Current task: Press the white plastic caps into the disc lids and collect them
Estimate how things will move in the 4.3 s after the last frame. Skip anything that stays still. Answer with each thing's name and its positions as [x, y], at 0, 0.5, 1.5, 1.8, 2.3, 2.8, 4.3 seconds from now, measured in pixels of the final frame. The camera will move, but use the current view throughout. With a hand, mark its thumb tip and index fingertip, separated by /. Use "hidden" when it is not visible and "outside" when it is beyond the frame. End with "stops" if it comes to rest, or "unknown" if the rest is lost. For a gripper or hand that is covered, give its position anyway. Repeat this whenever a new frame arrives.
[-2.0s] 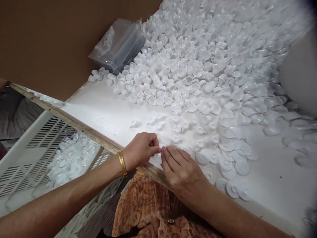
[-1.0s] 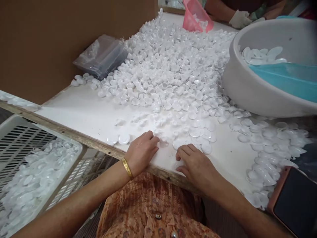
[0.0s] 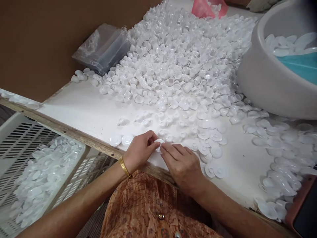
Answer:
white plastic disc lid: [159, 143] [160, 139] hidden hidden hidden hidden [133, 142]
white plastic disc lid: hidden hidden [189, 145] [181, 143] [171, 137] [168, 137] [166, 148]
left hand: [160, 143]/[158, 143] [160, 139]/[161, 136] [173, 127]/[176, 111] [170, 123]/[172, 107] [158, 122]/[161, 110] [166, 137]/[167, 136] [166, 164]/[168, 146]
right hand: [167, 156]/[161, 149] [167, 158]/[159, 146] [188, 146]/[189, 146] [185, 142]/[183, 137] [175, 136]/[173, 133] [175, 138]/[171, 133] [175, 162]/[168, 146]

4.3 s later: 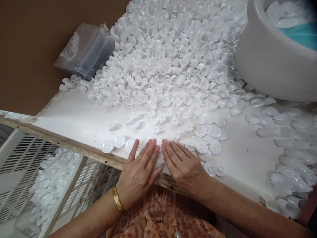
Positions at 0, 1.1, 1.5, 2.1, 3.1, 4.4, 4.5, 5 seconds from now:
white plastic disc lid: [159, 151] [195, 143] [193, 148] [175, 136] [180, 138] [181, 138] [180, 138] [161, 153]
left hand: [160, 168]/[161, 149] [167, 134]/[171, 117] [160, 136]/[163, 118] [164, 140]/[169, 131] [175, 145]/[179, 139] [177, 149]/[181, 141] [175, 149]/[180, 140] [157, 160]/[161, 154]
right hand: [169, 165]/[161, 149] [193, 143]/[193, 141] [193, 144]/[194, 144] [182, 142]/[177, 141] [178, 144]/[183, 141] [189, 151]/[181, 141] [188, 152]/[180, 141] [178, 166]/[168, 155]

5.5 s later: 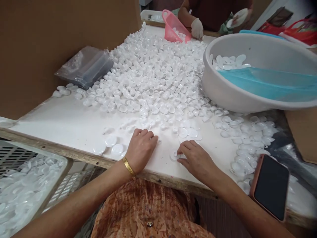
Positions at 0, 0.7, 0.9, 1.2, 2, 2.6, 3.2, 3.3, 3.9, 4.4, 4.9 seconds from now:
white plastic disc lid: [179, 155] [162, 141] [160, 140] [158, 142] hidden hidden hidden [159, 138] [163, 138] [165, 146] [162, 145]
small white plastic cap: hidden hidden hidden hidden hidden hidden hidden hidden [165, 132] [166, 141] [161, 142]
left hand: [156, 140]/[157, 141] [156, 140]/[158, 139] [157, 140]/[156, 140] [158, 134]/[158, 129] [172, 126]/[181, 112] [173, 130]/[179, 119] [163, 118]/[163, 104] [155, 115]/[156, 100] [162, 140]/[168, 128] [165, 147]/[165, 142] [166, 150]/[157, 153]
right hand: [180, 159]/[179, 156] [167, 141]/[167, 142] [162, 139]/[162, 138] [160, 140]/[162, 138] [164, 145]/[163, 141] [164, 152]/[161, 148] [162, 144]/[161, 144] [166, 139]/[164, 140] [170, 140]/[169, 129] [169, 146]/[166, 137] [164, 145]/[161, 144]

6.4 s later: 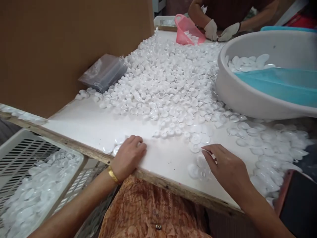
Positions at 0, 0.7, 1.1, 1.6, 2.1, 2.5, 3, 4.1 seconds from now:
white plastic disc lid: [207, 151] [168, 148] [163, 151] [163, 153] hidden hidden hidden [142, 148]
white plastic disc lid: hidden hidden hidden hidden hidden hidden [198, 144] [172, 151]
left hand: [145, 149]/[145, 150] [156, 145]/[161, 141] [162, 148]/[164, 148] [163, 144]/[165, 142] [179, 136]/[190, 124] [181, 135]/[187, 122] [163, 134]/[164, 126] [170, 150]/[172, 148]
right hand: [207, 152]/[205, 152] [170, 146]/[168, 143] [166, 151]/[164, 148] [165, 151]/[165, 147] [175, 159]/[172, 157] [179, 152]/[178, 154] [203, 140]/[203, 140] [179, 159]/[174, 157]

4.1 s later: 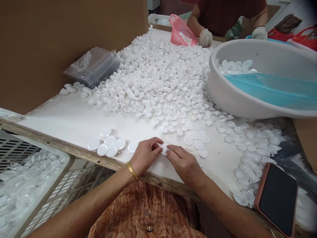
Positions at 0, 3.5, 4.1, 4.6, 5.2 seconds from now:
white plastic disc lid: hidden hidden hidden [194, 143] [172, 145]
left hand: [161, 148]/[164, 145] [155, 139]/[158, 131] [170, 133]/[177, 119] [153, 125]/[153, 117] [161, 140]/[166, 138]
right hand: [171, 156]/[165, 155] [154, 156]/[158, 136] [162, 153]/[169, 131] [193, 143]/[191, 141] [172, 146]/[172, 141]

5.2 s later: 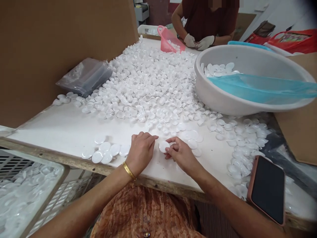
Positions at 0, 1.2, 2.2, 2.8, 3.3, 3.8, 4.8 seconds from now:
white plastic disc lid: [164, 147] hidden hidden [136, 146] stops
white plastic disc lid: hidden hidden [178, 143] [169, 142] hidden hidden hidden
left hand: [155, 142]/[160, 140] [178, 128]/[185, 117] [157, 145]/[161, 137] [167, 134]/[170, 130] [176, 130]/[182, 119] [173, 131]/[177, 119] [177, 133]/[181, 121]
right hand: [166, 148]/[166, 143] [163, 148]/[165, 139] [182, 142]/[180, 139] [168, 143]/[171, 142] [169, 145]/[169, 144] [166, 147]/[166, 147] [174, 144]/[171, 146]

